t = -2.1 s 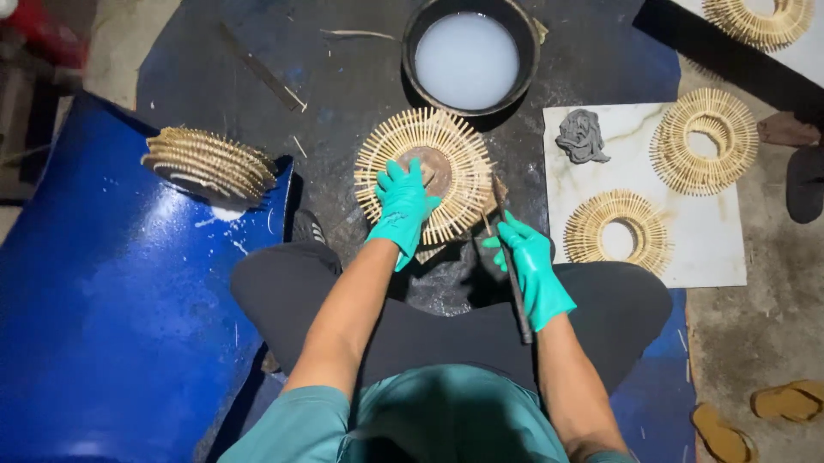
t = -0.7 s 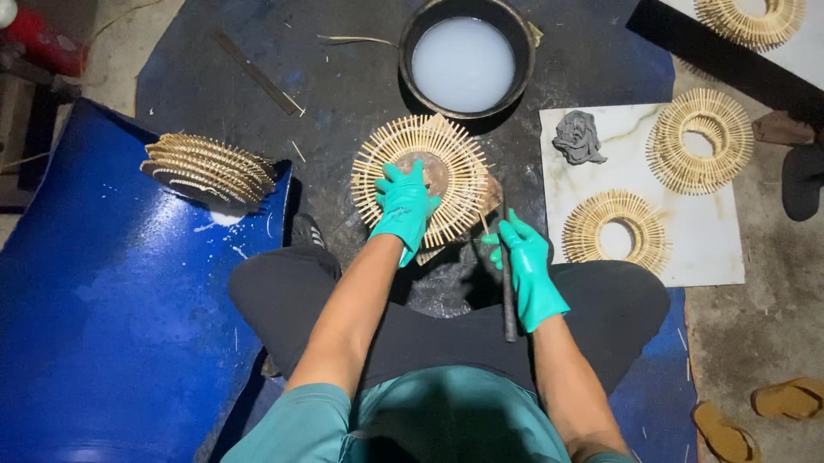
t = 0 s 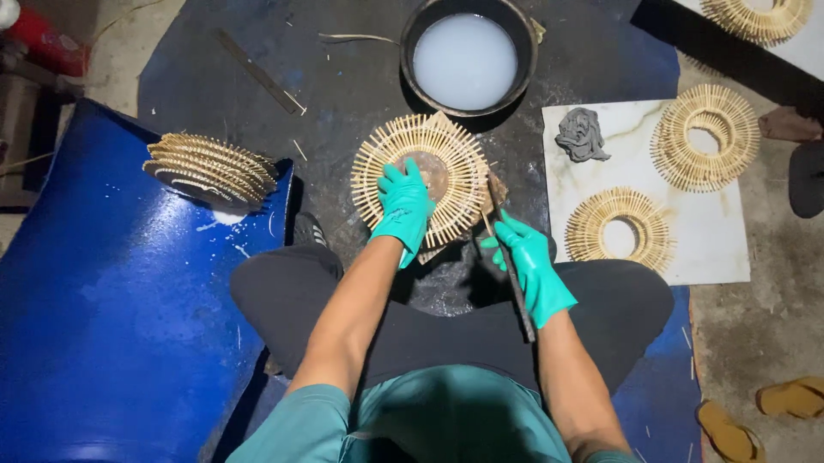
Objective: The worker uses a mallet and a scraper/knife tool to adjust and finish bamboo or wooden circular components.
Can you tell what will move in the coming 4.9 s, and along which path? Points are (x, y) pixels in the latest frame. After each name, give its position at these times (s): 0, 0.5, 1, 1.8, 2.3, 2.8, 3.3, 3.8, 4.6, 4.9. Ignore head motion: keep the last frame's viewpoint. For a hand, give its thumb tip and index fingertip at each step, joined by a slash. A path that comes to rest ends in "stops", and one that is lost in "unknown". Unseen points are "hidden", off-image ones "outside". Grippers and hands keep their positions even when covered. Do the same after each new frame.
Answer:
left hand: (430, 197)/(406, 158) (436, 201)/(411, 154) (437, 202)/(400, 159) (430, 208)/(405, 154) (419, 209)/(407, 151) (414, 211)/(415, 155) (418, 207)/(417, 155) (424, 201)/(409, 149) (419, 198)/(407, 153) (426, 198)/(402, 161)

